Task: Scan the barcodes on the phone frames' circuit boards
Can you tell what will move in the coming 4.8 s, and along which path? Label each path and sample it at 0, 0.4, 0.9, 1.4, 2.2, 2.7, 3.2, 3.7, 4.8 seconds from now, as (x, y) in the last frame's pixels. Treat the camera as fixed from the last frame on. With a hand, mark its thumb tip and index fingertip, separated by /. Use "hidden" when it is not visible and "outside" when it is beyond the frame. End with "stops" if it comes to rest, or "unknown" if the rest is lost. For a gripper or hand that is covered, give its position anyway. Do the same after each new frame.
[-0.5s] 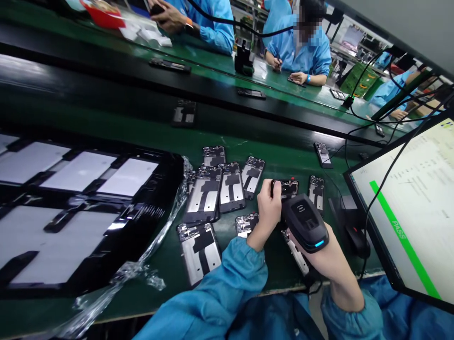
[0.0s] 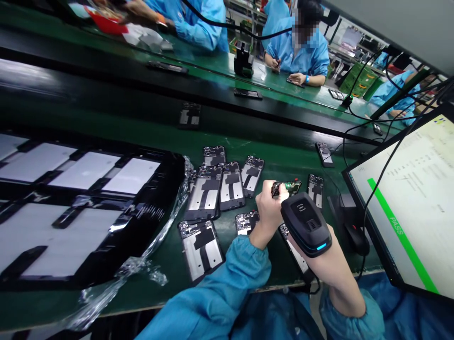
black handheld barcode scanner: (306, 224) (314, 230) (322, 233) (311, 230) (300, 244) (301, 260) (305, 264) (319, 242) (342, 242)
phone frame with circuit board: (284, 193) (286, 193) (288, 194) (291, 192) (286, 196) (280, 202) (275, 205) (287, 199) (298, 197)
left hand: (280, 186)/(278, 189) (280, 186)/(278, 188) (283, 188)/(280, 187) (285, 187)/(283, 188) (279, 191)/(277, 190) (271, 196)/(270, 194) (264, 198)/(263, 196) (278, 190)/(277, 189) (293, 187)/(290, 185)
right hand: (290, 239)/(294, 231) (296, 246)/(302, 240) (304, 247)/(310, 239) (298, 248)/(305, 244) (287, 260)/(293, 260) (284, 280)/(288, 274) (279, 284)/(288, 273) (297, 259)/(307, 263) (323, 257)/(328, 262)

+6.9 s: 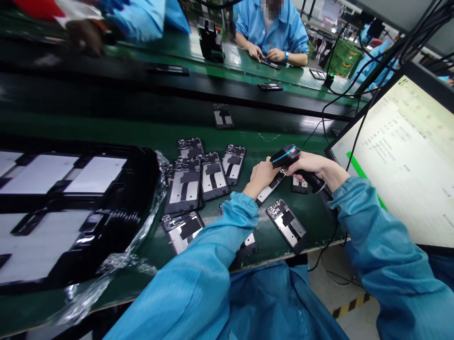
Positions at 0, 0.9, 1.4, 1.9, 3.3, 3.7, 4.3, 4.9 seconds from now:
black handheld barcode scanner: (289, 159) (280, 168) (277, 164) (278, 170) (283, 161) (291, 170) (317, 164) (301, 177)
phone frame with circuit board: (271, 187) (264, 188) (264, 188) (264, 188) (266, 188) (268, 181) (295, 124) (295, 124)
phone frame with circuit board: (223, 115) (223, 115) (223, 115) (223, 115) (223, 115) (223, 115) (241, 133) (265, 155)
flat silver phone battery: (96, 175) (96, 175) (104, 171) hidden (263, 188) (265, 184) hidden hidden
left hand: (279, 167)/(272, 164) (233, 147)/(238, 150) (128, 172)/(126, 164) unknown
right hand: (287, 175)/(290, 171) (276, 173)/(274, 168) (272, 172)/(269, 171) (274, 176)/(272, 171) (279, 165)/(275, 161) (286, 175)/(281, 171) (309, 170)/(305, 177) (287, 187)/(295, 193)

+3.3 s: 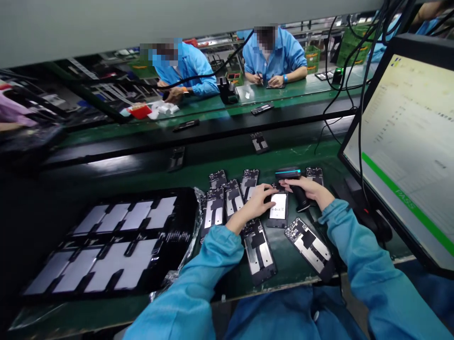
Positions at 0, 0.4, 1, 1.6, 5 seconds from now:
black handheld barcode scanner: (290, 177) (298, 185) (321, 175) (301, 194) (287, 179)
phone frame with circuit board: (278, 207) (280, 197) (321, 125) stops
phone frame with circuit board: (260, 143) (260, 143) (264, 156) (269, 173) (279, 142)
flat silver phone battery: (137, 214) (137, 214) (137, 214) (137, 214) (146, 177)
left hand: (275, 204)/(280, 193) (280, 185)/(271, 173) unknown
right hand: (285, 183)/(283, 178) (291, 192)/(289, 187) (312, 184)/(312, 191) (287, 207)/(297, 212) (282, 185)/(280, 182)

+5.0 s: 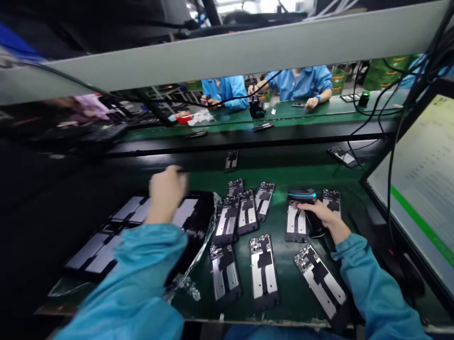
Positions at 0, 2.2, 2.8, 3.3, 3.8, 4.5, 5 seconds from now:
black handheld barcode scanner: (304, 198) (328, 178) (291, 193) (293, 198) (293, 215) (284, 206) (292, 210)
phone frame with circuit board: (232, 161) (246, 152) (266, 170) (283, 177) (290, 195) (288, 190) (289, 196)
left hand: (205, 176)/(205, 171) (263, 151)/(258, 147) (255, 166)/(269, 162) (278, 177)/(285, 181) (289, 186)/(288, 185) (275, 187)/(279, 195) (278, 190)/(277, 199)
right hand: (298, 204)/(296, 199) (318, 179)/(320, 176) (281, 204)/(289, 212) (287, 210)/(291, 197) (292, 229)/(295, 229) (278, 221)/(280, 213) (283, 224)/(287, 219)

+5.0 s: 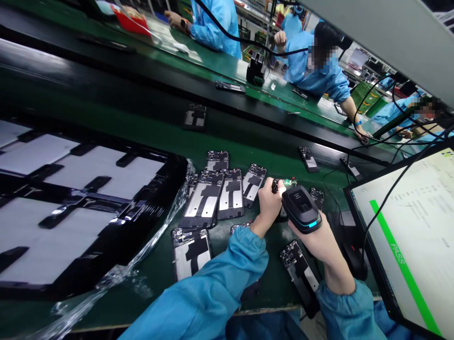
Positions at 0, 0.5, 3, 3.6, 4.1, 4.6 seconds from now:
black handheld barcode scanner: (301, 209) (304, 213) (298, 229) (298, 224) (315, 208) (302, 195)
phone frame with circuit board: (284, 190) (284, 189) (291, 189) (292, 188) (289, 213) (311, 165)
left hand: (280, 183)/(276, 192) (281, 182)/(275, 185) (288, 183)/(283, 178) (287, 181)/(280, 175) (295, 195)/(288, 188) (96, 127)/(75, 140)
right hand: (290, 222)/(293, 217) (293, 228)/(298, 226) (292, 245)/(290, 227) (295, 239)/(295, 224) (300, 216)/(298, 208) (297, 198)/(291, 196)

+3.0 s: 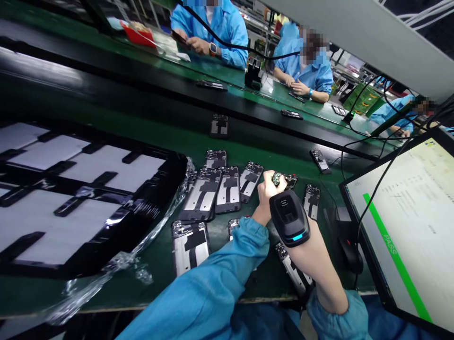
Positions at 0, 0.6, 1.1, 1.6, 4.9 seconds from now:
black handheld barcode scanner: (289, 217) (290, 214) (308, 202) (297, 190) (294, 214)
phone frame with circuit board: (285, 183) (287, 183) (285, 208) (306, 160) (306, 160)
phone frame with circuit board: (220, 125) (220, 125) (220, 125) (220, 125) (282, 195)
left hand: (282, 178)/(278, 173) (281, 177)/(275, 171) (290, 191)/(284, 184) (104, 126)/(86, 137) (288, 185)/(281, 188)
right hand: (282, 232)/(281, 216) (286, 228)/(287, 214) (294, 209)/(293, 203) (292, 193)/(286, 191) (287, 227)/(289, 224)

